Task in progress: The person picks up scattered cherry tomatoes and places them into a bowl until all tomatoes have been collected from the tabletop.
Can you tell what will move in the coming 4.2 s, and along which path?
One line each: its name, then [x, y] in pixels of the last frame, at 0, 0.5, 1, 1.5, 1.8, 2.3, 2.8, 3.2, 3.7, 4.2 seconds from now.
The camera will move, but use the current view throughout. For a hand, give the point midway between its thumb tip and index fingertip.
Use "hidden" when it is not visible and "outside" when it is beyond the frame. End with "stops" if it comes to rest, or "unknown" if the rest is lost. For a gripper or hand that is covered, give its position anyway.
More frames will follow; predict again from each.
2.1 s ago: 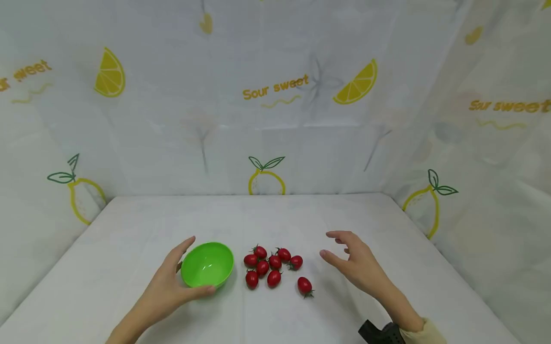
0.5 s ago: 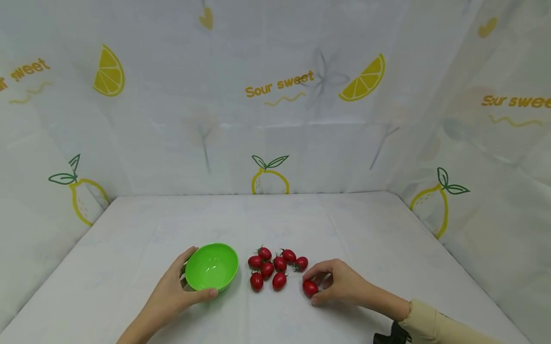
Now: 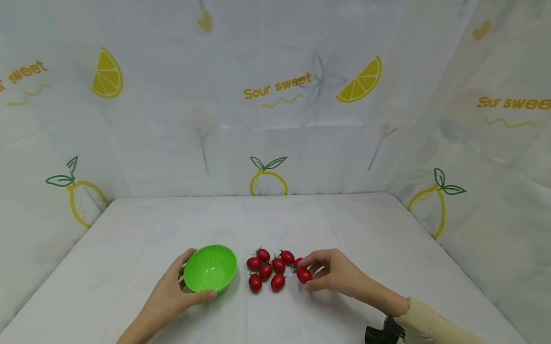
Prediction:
red cherry tomato: [304, 275] [280, 264] [233, 263] [218, 282] stops
right hand: [308, 278] [284, 265] [235, 265] [238, 264] [273, 248] [307, 260] [310, 259] [307, 260] [303, 263] [301, 272]

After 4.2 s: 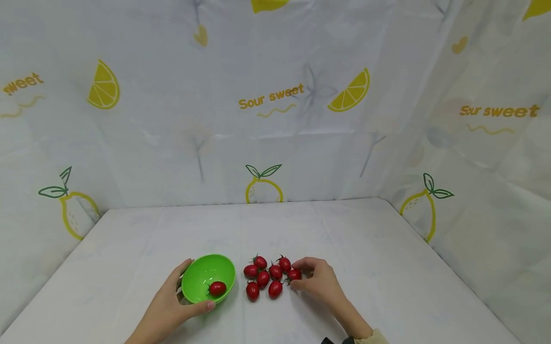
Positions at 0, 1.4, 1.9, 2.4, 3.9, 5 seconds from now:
red cherry tomato: [294, 275] [298, 275] [298, 275] [283, 274] [228, 274] [208, 282]
right hand: [297, 277] [300, 276] [299, 275] [284, 274] [228, 276] [235, 272]

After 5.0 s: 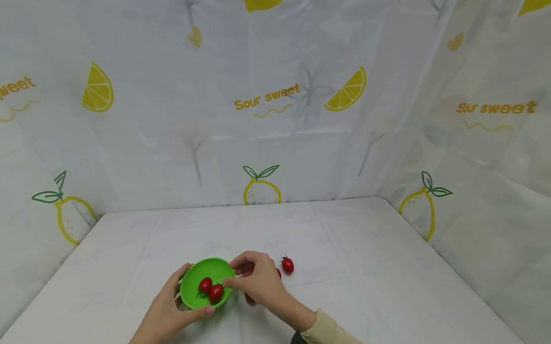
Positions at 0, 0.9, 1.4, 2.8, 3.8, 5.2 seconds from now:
red cherry tomato: [273, 292] [273, 292] [273, 292] [273, 292] [268, 295] [255, 281]
right hand: [232, 275] [288, 268] [287, 276] [273, 295] [271, 299] [260, 286]

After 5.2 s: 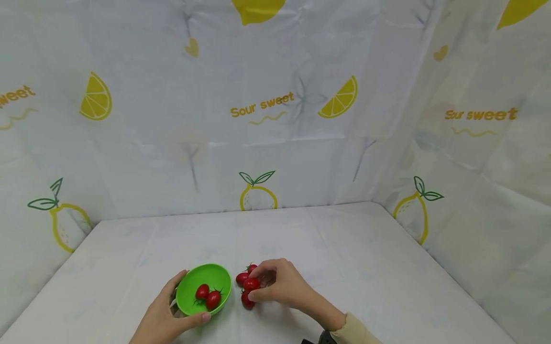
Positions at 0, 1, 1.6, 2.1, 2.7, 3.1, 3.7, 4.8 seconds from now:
red cherry tomato: [251, 285] [229, 279] [221, 283] [221, 284] [217, 299] stops
right hand: [256, 290] [233, 283] [225, 287] [224, 288] [231, 284] [264, 263] [292, 259] [288, 271]

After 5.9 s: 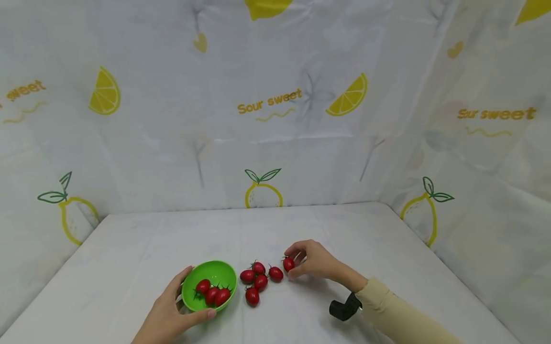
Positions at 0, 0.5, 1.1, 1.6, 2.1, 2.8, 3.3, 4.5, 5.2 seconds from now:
red cherry tomato: [288, 265] [287, 258] [260, 268] [243, 274] [233, 276] [228, 276] [227, 276] [227, 272] [221, 286]
right hand: [293, 266] [290, 260] [265, 270] [246, 277] [237, 279] [232, 279] [231, 279] [231, 276] [237, 272]

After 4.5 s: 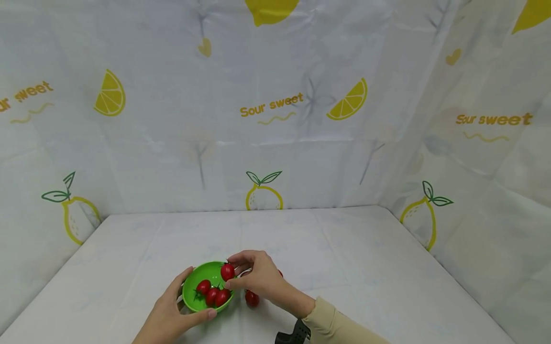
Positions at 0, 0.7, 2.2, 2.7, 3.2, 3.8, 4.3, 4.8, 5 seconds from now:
red cherry tomato: [227, 272] [221, 286] stops
right hand: [232, 276] [237, 272] [261, 290] [258, 293] [256, 292] [255, 298] [253, 299] [249, 301] [249, 300]

